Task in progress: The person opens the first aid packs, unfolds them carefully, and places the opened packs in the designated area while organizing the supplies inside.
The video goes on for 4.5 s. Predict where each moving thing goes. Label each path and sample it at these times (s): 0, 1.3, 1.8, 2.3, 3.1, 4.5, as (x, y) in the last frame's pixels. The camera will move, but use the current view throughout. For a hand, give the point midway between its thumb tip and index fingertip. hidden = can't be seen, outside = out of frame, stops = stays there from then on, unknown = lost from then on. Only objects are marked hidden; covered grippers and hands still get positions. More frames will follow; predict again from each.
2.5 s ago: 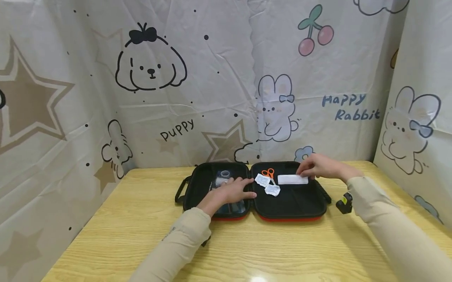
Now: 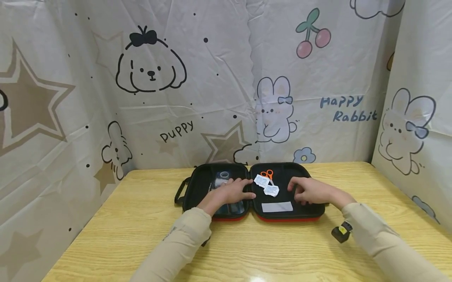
orange-handled scissors: (268, 177) (269, 177) (268, 176) (272, 183) (276, 182) (304, 177)
right hand: (289, 192) (270, 171) (266, 174) (272, 181) (280, 178) (307, 170)

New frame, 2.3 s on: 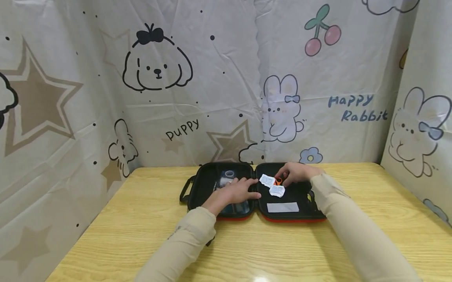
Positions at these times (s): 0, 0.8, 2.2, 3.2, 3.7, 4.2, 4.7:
orange-handled scissors: (278, 183) (281, 182) (311, 178) (296, 196) (287, 197) stops
right hand: (278, 181) (286, 178) (314, 170) (299, 189) (294, 190) (294, 183) (285, 183)

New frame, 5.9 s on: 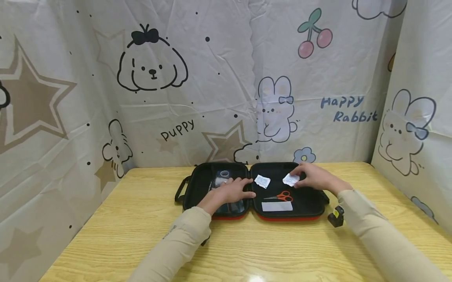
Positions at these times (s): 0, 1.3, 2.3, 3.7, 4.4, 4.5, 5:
small white square packet: (291, 179) (284, 183) (272, 184) stops
right hand: (290, 180) (286, 183) (281, 177) (271, 174) (266, 178) (266, 179) (271, 175)

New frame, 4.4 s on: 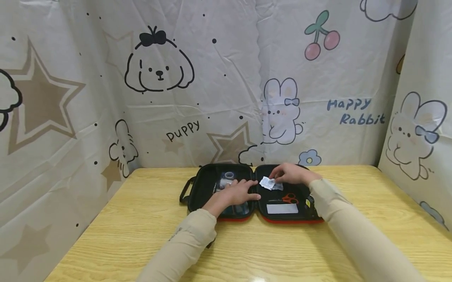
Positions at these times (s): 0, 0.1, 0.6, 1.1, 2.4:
small white square packet: (267, 183) (267, 183) (273, 181) (288, 178) (292, 186)
right hand: (271, 179) (271, 181) (276, 176) (291, 174) (295, 181)

